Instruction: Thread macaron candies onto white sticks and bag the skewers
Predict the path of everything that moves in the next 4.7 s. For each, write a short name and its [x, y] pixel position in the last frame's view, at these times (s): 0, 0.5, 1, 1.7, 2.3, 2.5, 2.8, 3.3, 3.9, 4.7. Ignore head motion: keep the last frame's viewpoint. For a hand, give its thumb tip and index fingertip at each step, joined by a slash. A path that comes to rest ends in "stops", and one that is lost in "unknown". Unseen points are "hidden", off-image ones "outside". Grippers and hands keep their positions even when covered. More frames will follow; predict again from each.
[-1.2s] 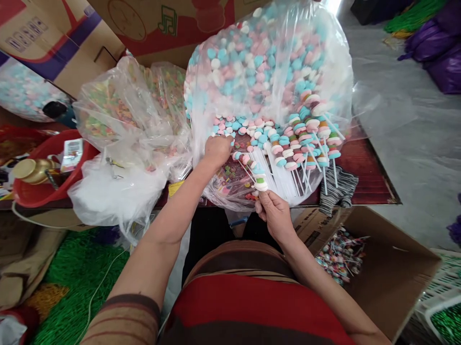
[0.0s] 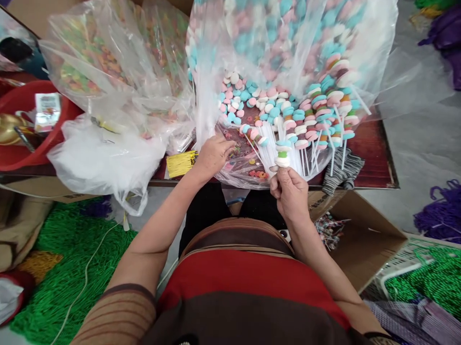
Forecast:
macaron candy skewer with white and green base: [282, 155] [289, 155] [286, 154] [285, 155] [283, 155] [283, 156] [282, 156] [282, 156] [277, 158] [253, 165]
left hand: [231, 148]/[236, 147] [226, 151]/[230, 151] [226, 150]/[231, 150] [234, 153]/[234, 153] [221, 135]/[225, 132] [216, 136]/[219, 135] [219, 129]/[224, 130] [218, 129]/[222, 134] [227, 134]/[230, 134] [242, 145]/[243, 145]
right hand: [280, 164]/[271, 172] [286, 163]/[276, 171] [285, 163]/[276, 170] [282, 164]/[274, 172] [281, 165]/[273, 171] [281, 166]/[272, 171] [280, 166]/[272, 171] [279, 166]/[271, 172] [274, 169]/[266, 178] [254, 175]/[251, 187]

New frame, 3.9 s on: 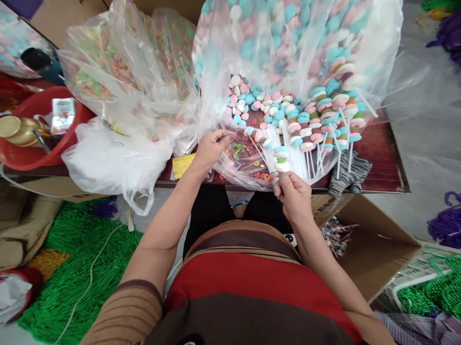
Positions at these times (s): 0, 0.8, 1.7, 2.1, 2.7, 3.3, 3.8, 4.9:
macaron candy skewer with white and green base: [282, 160] [258, 167] [255, 173] [255, 172] [255, 174] [300, 159] [289, 158] [257, 172]
left hand: [231, 137]/[234, 136] [246, 147]/[247, 147] [238, 139]/[234, 145] [240, 143]/[235, 148] [236, 140]/[234, 148] [254, 160]/[255, 161] [235, 172]/[233, 175] [238, 158]/[237, 150]
right hand: [279, 171]/[271, 180] [258, 177]/[255, 189] [258, 183]/[251, 190] [258, 181]/[251, 190] [260, 183]/[256, 192] [296, 169]/[287, 176] [286, 168]/[279, 174] [259, 181]/[261, 195]

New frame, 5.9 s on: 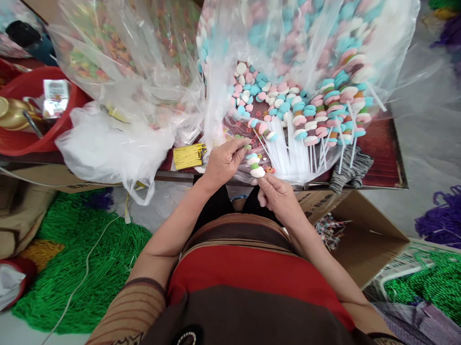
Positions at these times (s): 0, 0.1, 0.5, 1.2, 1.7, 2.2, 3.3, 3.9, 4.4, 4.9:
macaron candy skewer with white and green base: [255, 167] [257, 164] [260, 163] [292, 151] [289, 151] [288, 151] [272, 154] [265, 150] [263, 152] [323, 102]
green gummy ring: [248, 147] [250, 148] [260, 152] [293, 136] [289, 136] [288, 136] [267, 140] [261, 137] [258, 140] [325, 89]
blue and pink macaron candy: hidden hidden hidden hidden [249, 110] hidden [261, 129] [256, 131] [254, 134] [326, 80]
left hand: [248, 150]/[250, 144] [248, 152]/[254, 146] [255, 153]/[265, 149] [242, 115]/[242, 114] [247, 107]/[249, 108] [244, 117]/[246, 114] [253, 132]/[261, 121] [250, 135]/[259, 126] [250, 141]/[255, 128] [232, 133]/[234, 120]
right hand: [257, 174]/[250, 186] [258, 173]/[250, 183] [260, 170]/[257, 180] [290, 162]/[282, 174] [287, 161]/[280, 174] [287, 161]/[280, 175] [275, 167]/[270, 179] [268, 163]/[265, 177] [268, 165]/[260, 172] [313, 128]/[304, 124]

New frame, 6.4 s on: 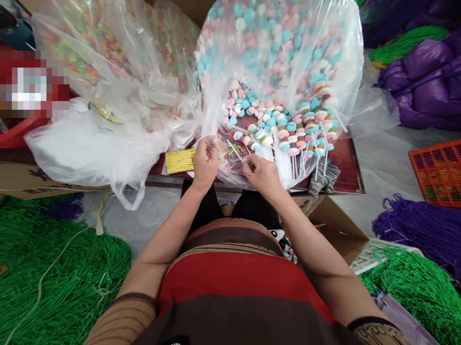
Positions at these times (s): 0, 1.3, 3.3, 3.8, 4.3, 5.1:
white stick: [236, 152] [253, 157] [264, 141] [262, 148] [260, 160] [276, 153]
pink and white macaron candy: hidden hidden hidden [243, 130] [242, 143] [256, 156]
pink and blue macaron skewer: [249, 142] [217, 134] hidden [222, 136] stops
right hand: [247, 161]/[246, 162] [263, 148]/[261, 140] [267, 146]/[259, 145] [264, 163]/[253, 155] [263, 169]/[252, 160] [256, 150]/[259, 158]

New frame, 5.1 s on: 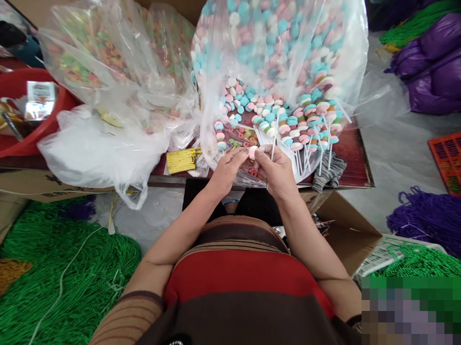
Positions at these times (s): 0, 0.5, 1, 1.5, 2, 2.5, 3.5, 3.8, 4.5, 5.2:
white stick: [274, 149] [262, 157] [256, 165] [296, 160] [297, 172] [254, 191] [261, 179] [283, 172] [263, 174] [260, 175]
pink and white macaron candy: [254, 152] [238, 151] [238, 147] [244, 154] [243, 155] [241, 150] [261, 173] [282, 160] [260, 165] [256, 167]
green gummy ring: hidden hidden hidden hidden hidden hidden hidden hidden [250, 138] [241, 143]
left hand: [252, 148]/[256, 154] [244, 144]/[238, 152] [239, 141]/[238, 145] [243, 142]/[242, 153] [242, 144]/[242, 154] [244, 149]/[239, 150] [254, 179]/[271, 175] [248, 141]/[254, 143] [255, 137]/[246, 139] [244, 140]/[239, 142]
right hand: [253, 147]/[257, 155] [261, 155]/[252, 167] [253, 166]/[244, 173] [290, 156]/[286, 156] [281, 164]/[273, 160] [251, 187]/[242, 187] [257, 175]/[256, 186] [277, 166]/[271, 170] [259, 172]/[251, 177] [256, 173]/[246, 177]

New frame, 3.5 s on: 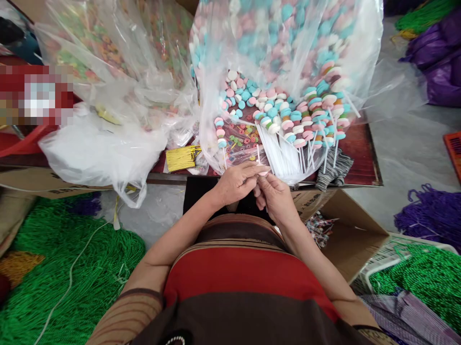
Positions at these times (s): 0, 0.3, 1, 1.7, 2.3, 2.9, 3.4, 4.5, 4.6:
white stick: [261, 177] [284, 170] [264, 173] [260, 173] [283, 171] [262, 177] [271, 175] [281, 171] [281, 171]
pink and white macaron candy: [262, 172] [284, 158] [261, 163] [257, 164] [280, 160] [259, 170] [269, 169] [280, 163] [280, 162]
green gummy ring: hidden hidden [250, 135] [241, 140] [252, 157] [250, 152] [268, 164] [279, 158] [279, 158]
left hand: [254, 177]/[272, 173] [249, 138]/[255, 140] [256, 133]/[246, 135] [245, 137]/[239, 139] [251, 154]/[246, 153] [254, 151]/[244, 149] [262, 162]/[267, 163] [250, 145]/[252, 149] [252, 136]/[253, 142]
right hand: [257, 173]/[257, 184] [279, 164]/[273, 168] [260, 171]/[252, 176] [256, 171]/[247, 175] [278, 167]/[269, 172] [259, 176]/[250, 182] [268, 170]/[265, 183] [277, 167]/[274, 180] [278, 166]/[274, 180]

